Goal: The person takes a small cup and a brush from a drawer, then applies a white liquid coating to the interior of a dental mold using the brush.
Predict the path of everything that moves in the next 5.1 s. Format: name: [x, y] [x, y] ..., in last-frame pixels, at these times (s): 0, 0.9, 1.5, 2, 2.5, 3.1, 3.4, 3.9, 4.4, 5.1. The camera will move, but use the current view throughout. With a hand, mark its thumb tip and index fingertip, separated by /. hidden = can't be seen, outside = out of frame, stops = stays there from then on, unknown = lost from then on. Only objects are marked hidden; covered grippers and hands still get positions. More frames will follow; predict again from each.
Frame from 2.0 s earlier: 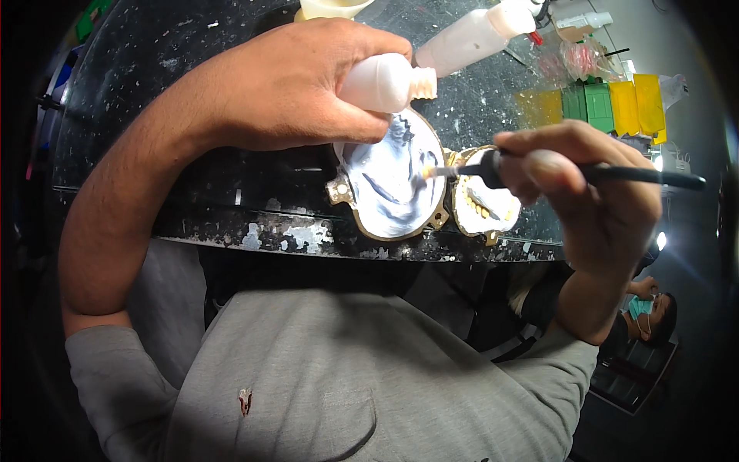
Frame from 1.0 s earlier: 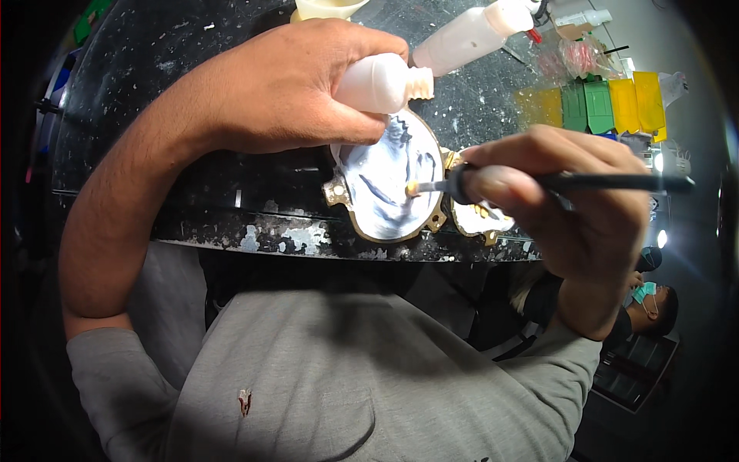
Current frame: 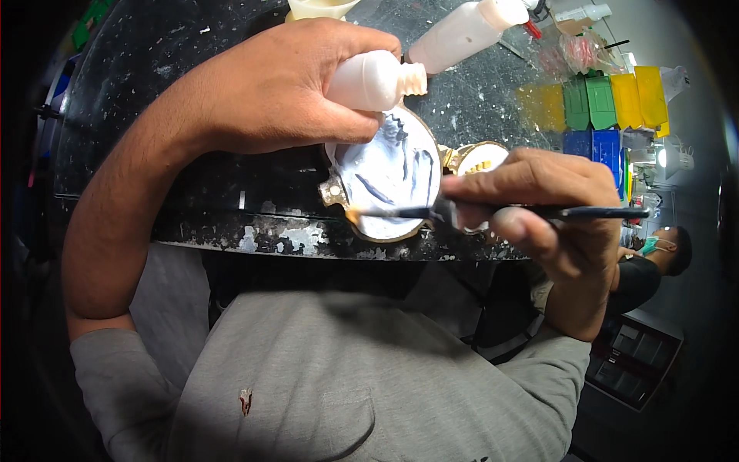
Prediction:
translucent labeled bottle of pink liquid: [364, 82] [407, 85] [473, 103] [407, 85] [408, 82] [409, 83] [409, 87] [497, 133] [517, 251] [540, 217]
black-handled brush: [497, 213] [576, 205] [619, 229] [580, 213] [550, 201] [624, 154] [592, 137] [611, 158] [633, 283] [642, 244]
left hand: [356, 127]/[390, 66] [399, 137]/[426, 75] [469, 155]/[492, 95] [403, 137]/[432, 73] [408, 133]/[429, 67] [400, 132]/[430, 63] [403, 133]/[431, 88] [469, 176]/[501, 97] [477, 280]/[562, 116] [95, 151]/[67, 139]
right hand: [530, 238]/[468, 168] [555, 201]/[537, 166] [614, 226]/[594, 184] [571, 214]/[543, 165] [538, 218]/[514, 163] [694, 180]/[641, 118] [623, 137]/[565, 83] [522, 184]/[566, 116] [507, 292]/[540, 185] [565, 245]/[566, 176]

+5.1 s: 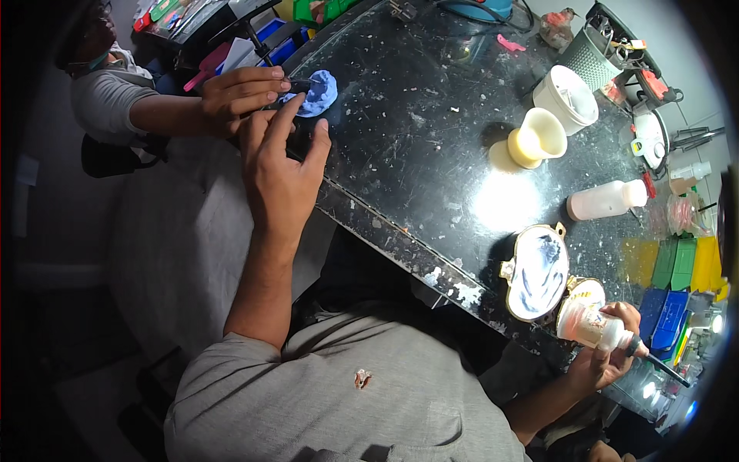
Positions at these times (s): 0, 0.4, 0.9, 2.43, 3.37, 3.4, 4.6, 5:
translucent labeled bottle of pink liquid: [590, 327] [589, 329] [598, 354] stops
black-handled brush: [656, 362] [652, 363] [638, 391] [631, 400] [633, 396] stops
blue dental cast: [313, 94] [356, 129] [435, 195] [473, 215] [468, 193] [467, 192] [462, 161] [479, 165]
left hand: [321, 123]/[305, 97] [358, 147]/[354, 115] [424, 224]/[423, 137] [465, 260]/[452, 155] [391, 180]/[463, 143] [357, 157]/[476, 148] [382, 125]/[466, 128] [397, 154]/[477, 143]
right hand: [600, 347]/[618, 303] [597, 349]/[616, 305] [603, 385]/[627, 333] [604, 394]/[628, 345] [608, 382]/[628, 337] stops

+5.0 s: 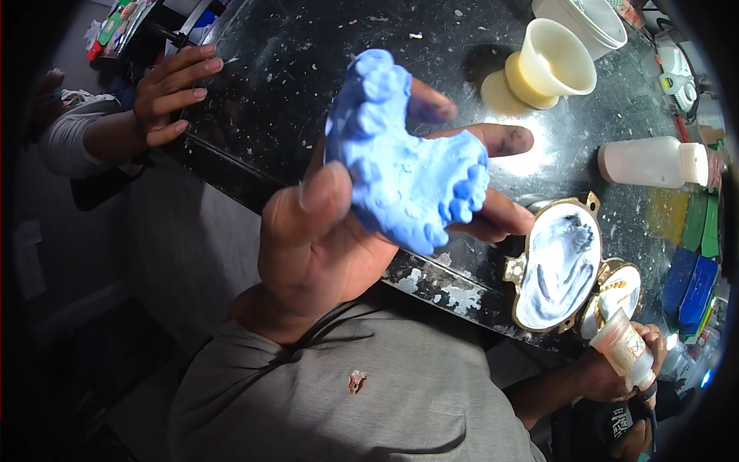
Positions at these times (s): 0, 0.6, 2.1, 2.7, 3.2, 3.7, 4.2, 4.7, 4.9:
blue dental cast: [401, 162] [402, 186] [458, 286] [436, 270] [434, 235] [420, 213] [425, 199] [430, 189] [428, 186]
left hand: [253, 161]/[440, 83] [349, 277]/[428, 67] [435, 337]/[393, 129] [448, 294]/[352, 115] [437, 270]/[389, 113] [475, 293]/[415, 205] [485, 291]/[401, 178] [478, 243]/[409, 168] [476, 233]/[403, 157]
right hand: [628, 390]/[660, 330] [629, 391]/[660, 332] [628, 395]/[658, 332] [616, 399]/[656, 333] [612, 400]/[650, 336] [612, 401]/[652, 333] [616, 396]/[653, 333] [616, 391]/[656, 329] [620, 387]/[655, 328]

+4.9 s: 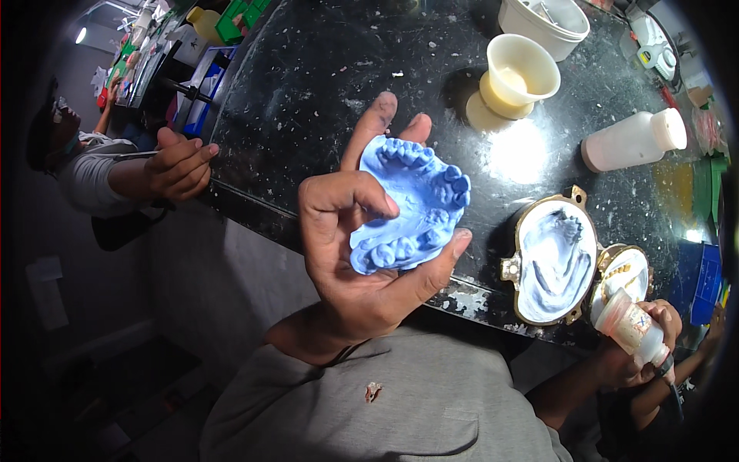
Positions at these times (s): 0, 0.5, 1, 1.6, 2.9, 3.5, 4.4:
translucent labeled bottle of pink liquid: [630, 327] [628, 321] [627, 329] [632, 329] [639, 337] [527, 348] [493, 245]
black-handled brush: [672, 383] [670, 384] [668, 393] [661, 409] hidden [611, 415] [654, 310]
blue dental cast: [412, 204] [382, 209] [352, 195] [233, 144] [152, 165] hidden hidden
left hand: [462, 239]/[386, 184] [436, 230]/[295, 138] [400, 219]/[311, 106] [228, 174]/[245, 112] [149, 212]/[146, 124] [509, 347]/[539, 293] [503, 319]/[510, 217]
right hand: [639, 371]/[670, 306] [633, 355]/[664, 297] [630, 364]/[661, 304] [624, 367]/[668, 305] [606, 376]/[674, 308] outside/[589, 352] [628, 281]/[632, 256]

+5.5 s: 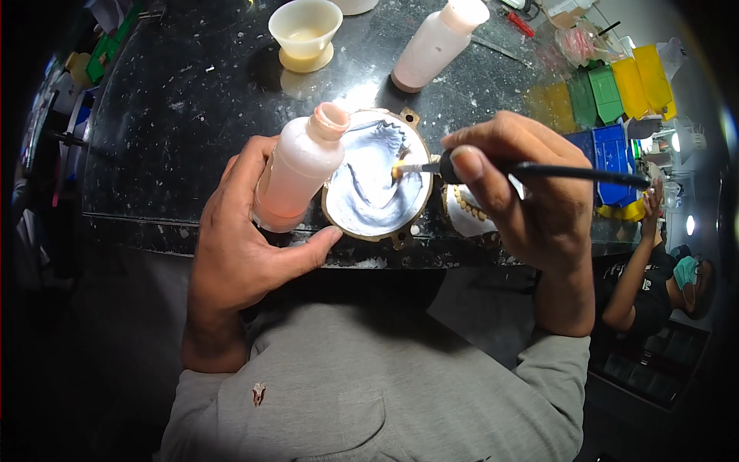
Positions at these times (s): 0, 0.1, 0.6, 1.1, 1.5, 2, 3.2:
black-handled brush: [520, 169] [519, 165] [488, 156] [489, 169] [490, 182] [520, 182] [450, 148]
left hand: [336, 232]/[299, 148] [335, 230]/[302, 148] [338, 228]/[306, 151] [338, 229]/[303, 156] [340, 226]/[304, 162] [341, 225]/[303, 157] [338, 226]/[298, 170]
right hand: [454, 162]/[457, 145] [447, 173]/[445, 161] [418, 164]/[415, 144] [422, 183]/[418, 177] [424, 183]/[420, 170] [472, 191]/[452, 172] [408, 181]/[424, 176]

